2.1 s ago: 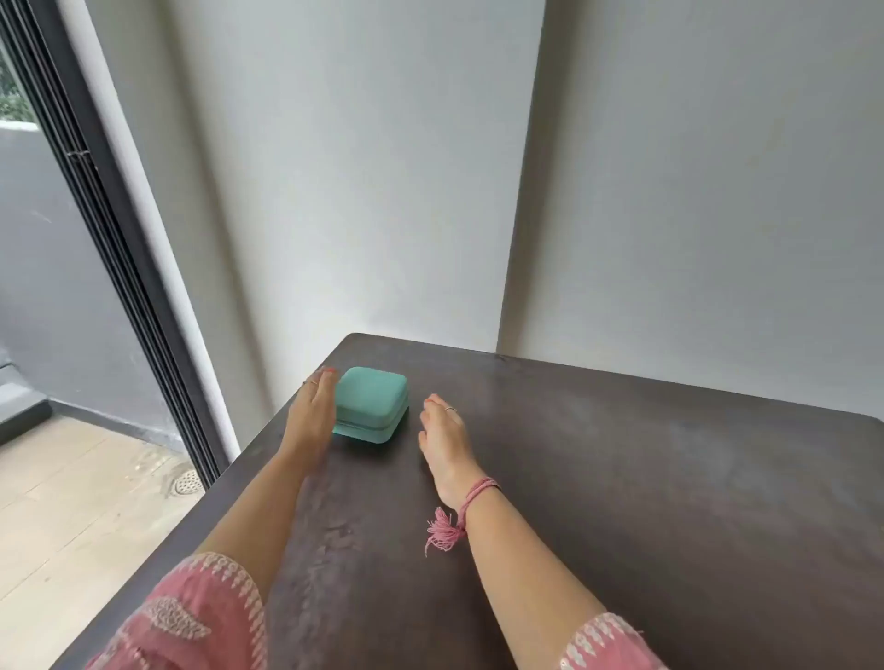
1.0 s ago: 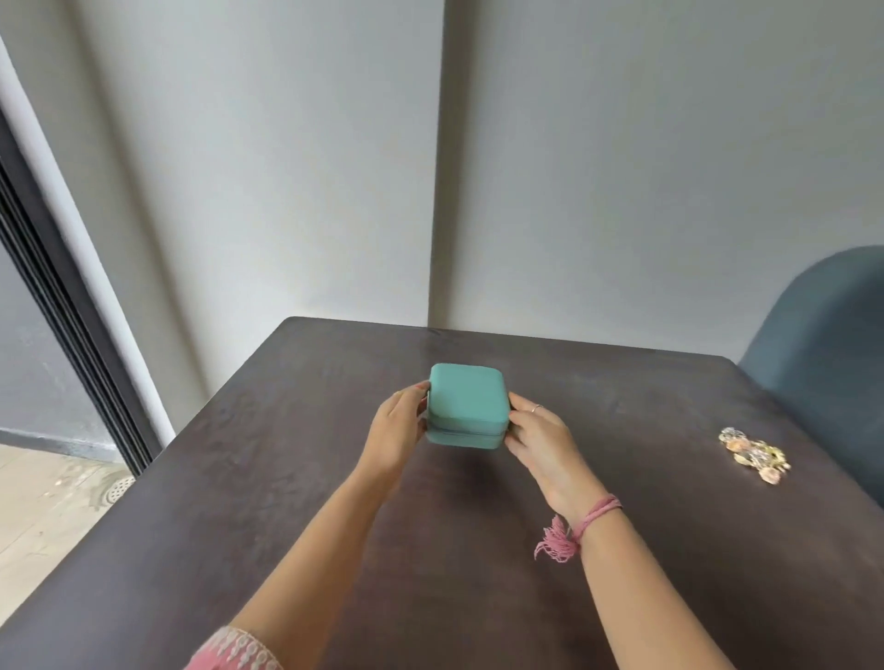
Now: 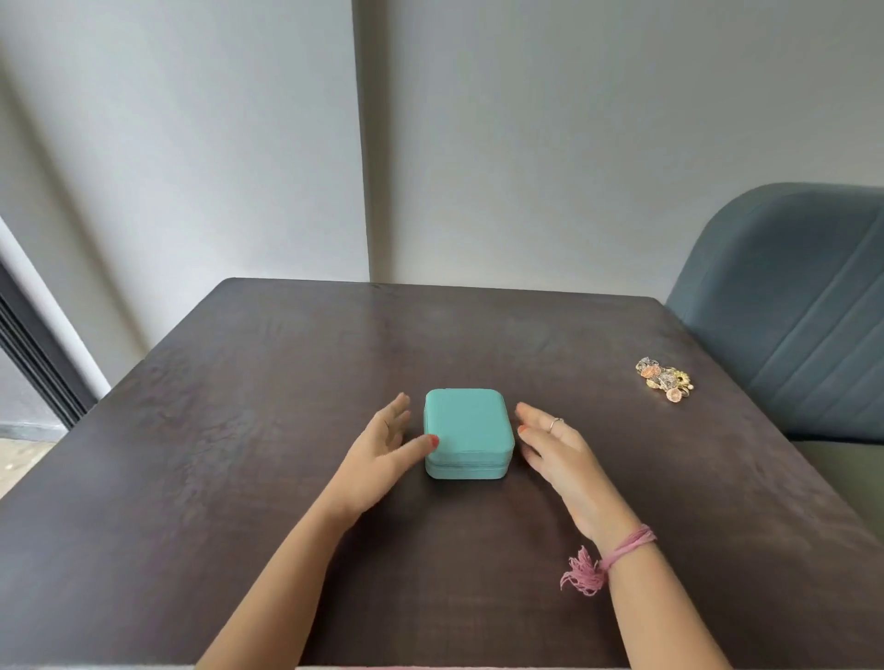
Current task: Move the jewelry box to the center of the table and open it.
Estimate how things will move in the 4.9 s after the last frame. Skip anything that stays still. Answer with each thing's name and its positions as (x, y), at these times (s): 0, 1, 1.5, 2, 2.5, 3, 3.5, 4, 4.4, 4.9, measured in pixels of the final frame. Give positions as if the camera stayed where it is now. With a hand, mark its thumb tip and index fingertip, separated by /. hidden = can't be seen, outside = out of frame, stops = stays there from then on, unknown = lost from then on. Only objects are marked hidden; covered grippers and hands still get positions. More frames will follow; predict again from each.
left hand: (438, 442)/(412, 398) (453, 476)/(450, 382) (455, 477)/(451, 386) (457, 476)/(450, 386) (459, 478)/(439, 375) (448, 482)/(414, 395) (456, 467)/(425, 458) (408, 453)/(415, 448) (402, 403)/(419, 397) (423, 384)/(425, 359)
right hand: (519, 433)/(515, 407) (494, 402)/(476, 395) (490, 403)/(471, 399) (529, 430)/(511, 431) (510, 480)/(507, 475) (477, 467)/(477, 471) (473, 421)/(482, 389) stops

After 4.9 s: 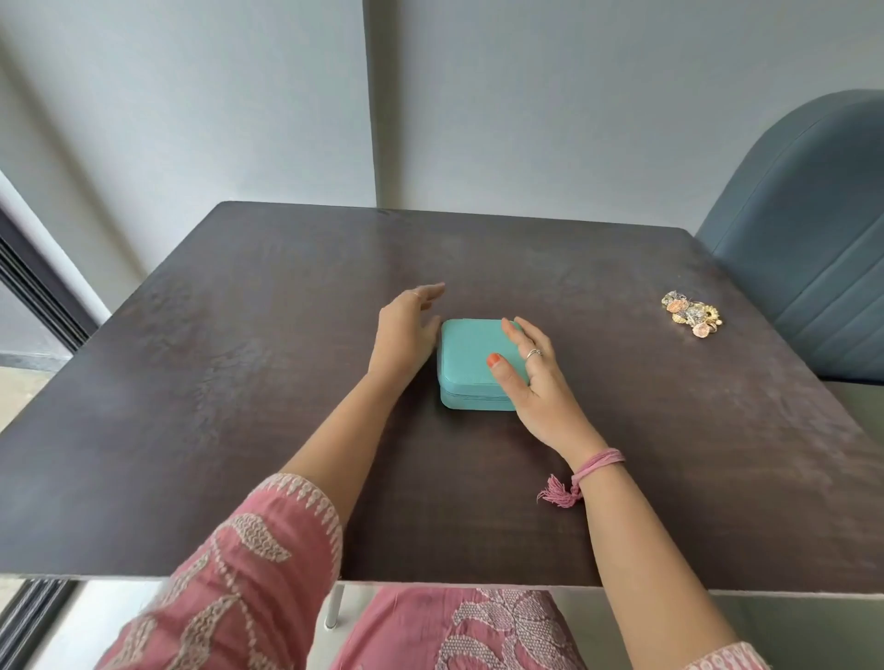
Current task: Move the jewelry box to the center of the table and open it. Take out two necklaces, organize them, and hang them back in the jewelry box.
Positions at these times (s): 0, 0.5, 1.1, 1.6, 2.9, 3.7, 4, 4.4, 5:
teal jewelry box: (478, 363) (482, 366) (480, 374) (480, 354) (477, 347) (473, 352) (468, 349) (450, 344) (461, 352)
gold necklace with ring pendant: hidden hidden (504, 400) (504, 400) (498, 356) (495, 349) (490, 334) (497, 312) (513, 293)
left hand: (438, 314)/(439, 288) (475, 420)/(432, 317) (469, 428)/(429, 316) (471, 433)/(431, 306) (447, 286)/(471, 302) (446, 287)/(466, 307) (441, 285)/(465, 300) (441, 280)/(444, 301) (465, 265)/(464, 244)
right hand: (493, 357)/(502, 320) (512, 405)/(498, 334) (519, 379)/(502, 331) (525, 279)/(500, 313) (503, 295)/(509, 294) (506, 277)/(508, 275) (508, 262)/(507, 266) (521, 241)/(522, 237) (540, 207)/(541, 207)

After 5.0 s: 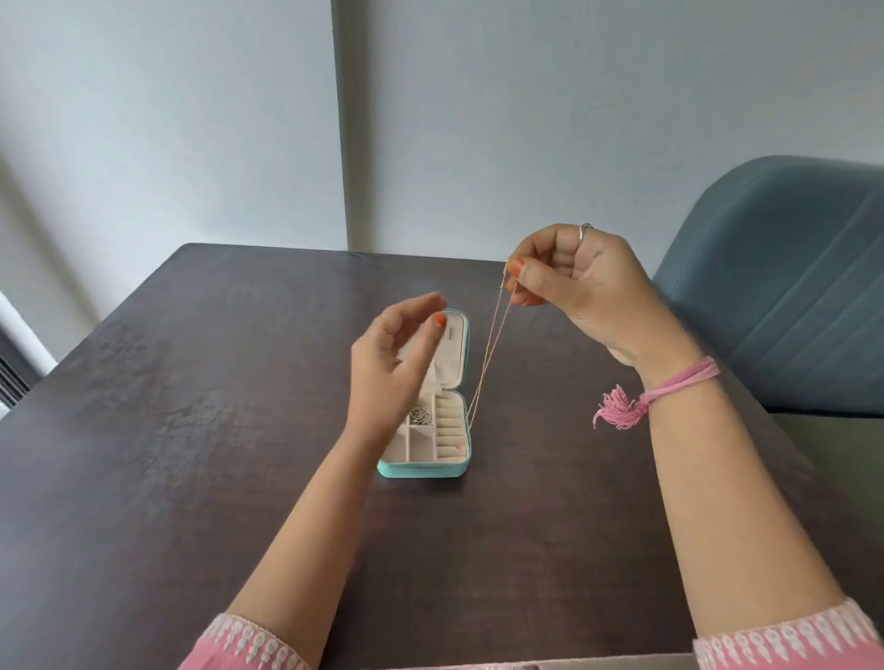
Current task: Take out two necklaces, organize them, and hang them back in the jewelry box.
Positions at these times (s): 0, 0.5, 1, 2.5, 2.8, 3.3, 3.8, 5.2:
teal jewelry box: (431, 403) (431, 403) (431, 403) (431, 403) (431, 403) (431, 403) (431, 403) (412, 408)
gold necklace with ring pendant: (486, 356) (531, 380) (574, 346) (574, 394) (545, 435) (538, 459) (540, 463) (542, 487)
left hand: (437, 320)/(436, 299) (547, 292)/(548, 288) (540, 381)/(548, 385) (531, 492)/(533, 482) (524, 522)/(520, 507) (552, 542)/(552, 537) (556, 546)/(556, 540) (414, 445)/(387, 413)
right hand: (510, 269)/(511, 269) (546, 260)/(552, 252) (601, 230)/(604, 230) (607, 293)/(598, 273) (557, 344)/(543, 340) (520, 378)/(510, 379) (519, 383)/(509, 379) (422, 410)/(422, 420)

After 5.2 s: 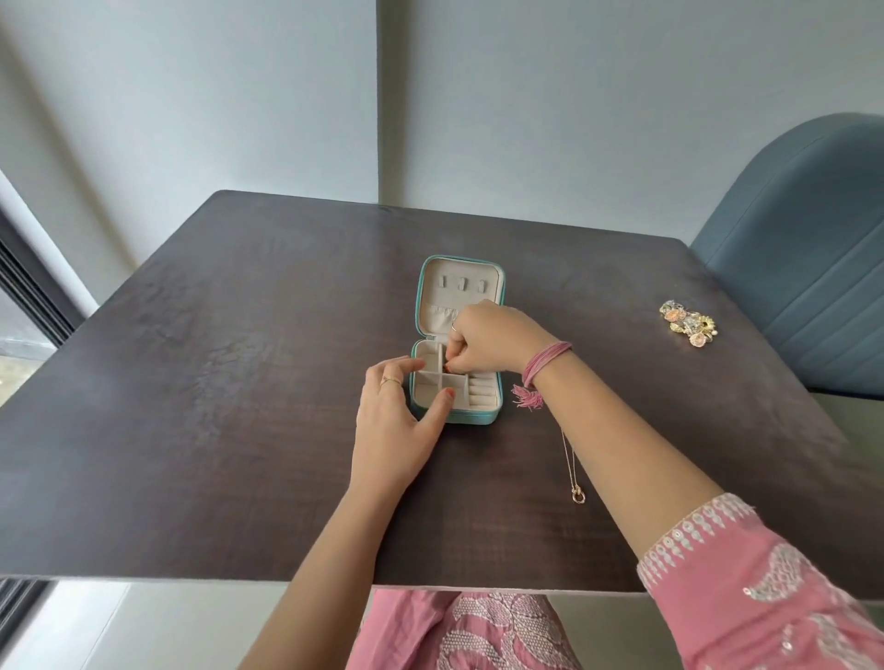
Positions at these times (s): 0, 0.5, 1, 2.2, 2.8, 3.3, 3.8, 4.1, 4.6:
silver chain necklace: hidden (456, 366) (490, 315) (632, 263) (584, 303) (595, 319) (623, 310) (717, 255) (767, 288)
left hand: (448, 391)/(422, 360) (448, 391)/(422, 361) (449, 314)/(443, 284) (525, 185)/(530, 160) (616, 167)/(595, 167) (605, 172)/(565, 166) (626, 205)/(611, 179) (610, 314)/(626, 305) (628, 417)/(625, 408)
right hand: (454, 359)/(454, 369) (462, 360)/(460, 365) (516, 243)/(510, 257) (704, 177)/(703, 182) (598, 250)/(583, 233) (583, 214)/(585, 167) (663, 137)/(650, 123) (742, 63)/(732, 56) (817, 82)/(794, 78)

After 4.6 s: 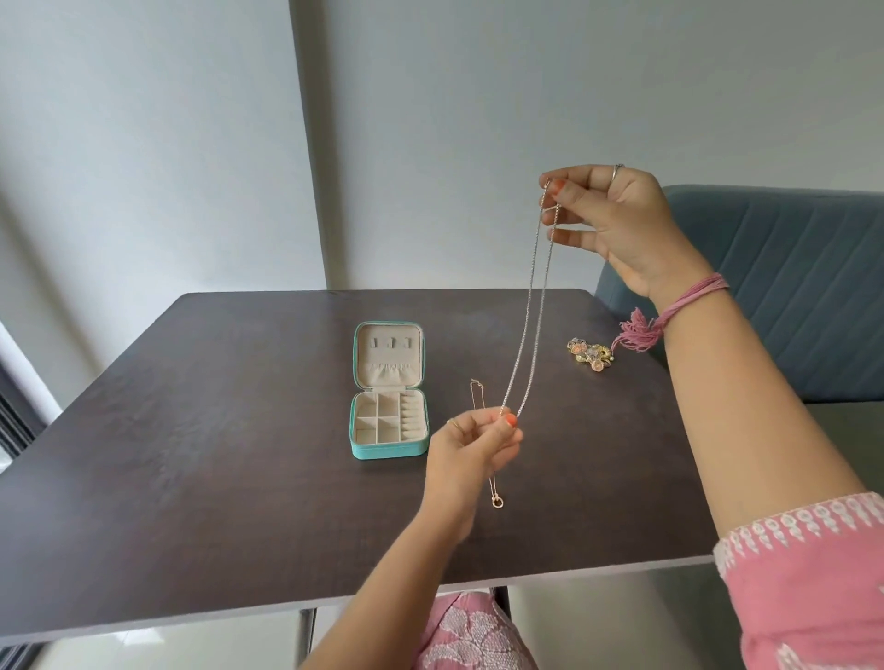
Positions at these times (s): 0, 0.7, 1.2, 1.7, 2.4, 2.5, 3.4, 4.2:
gold necklace with ring pendant: (482, 406) (482, 406) (482, 406) (482, 406) (482, 406) (482, 406) (482, 406) (479, 434)
silver chain necklace: (533, 307) (532, 429) (523, 435) (523, 439) (524, 446) (524, 446) (522, 452) (525, 457)
left hand: (513, 422)/(512, 416) (555, 502)/(552, 508) (552, 499)/(545, 507) (548, 505)/(535, 513) (483, 452)/(479, 469) (462, 444)/(458, 460) (422, 453)/(416, 471) (410, 443)/(407, 459)
right hand: (552, 187)/(540, 186) (525, 363)/(514, 365) (504, 379)/(500, 375) (503, 379)/(500, 376) (514, 368)/(506, 369) (516, 368)/(507, 368) (504, 379)/(498, 380) (486, 362)/(478, 378)

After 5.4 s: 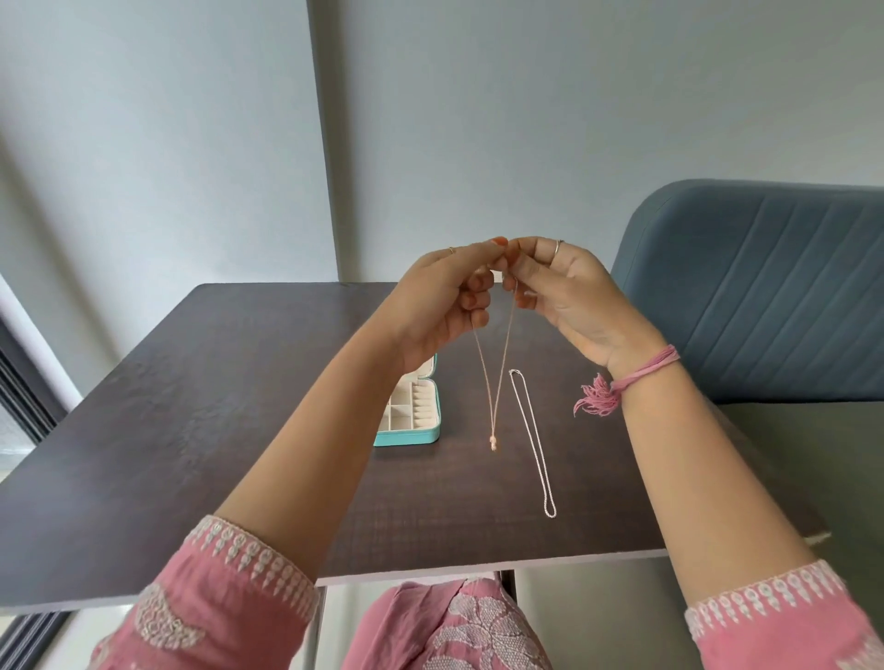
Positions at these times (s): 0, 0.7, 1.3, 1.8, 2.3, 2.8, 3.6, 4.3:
gold necklace with ring pendant: (495, 352) (493, 345) (468, 313) (510, 349) (518, 324) (485, 306) (477, 303) (490, 287)
left hand: (503, 250)/(505, 271) (457, 197)/(478, 210) (444, 203)/(472, 203) (468, 243)/(498, 247) (476, 241)/(517, 263) (452, 219)/(505, 232) (446, 230)/(478, 218) (477, 276)/(512, 268)
right hand: (505, 255)/(492, 259) (491, 324)/(477, 320) (477, 375)/(460, 360) (485, 302)/(469, 305) (508, 234)/(486, 244) (506, 283)/(484, 284) (469, 352)/(477, 330) (494, 328)/(480, 315)

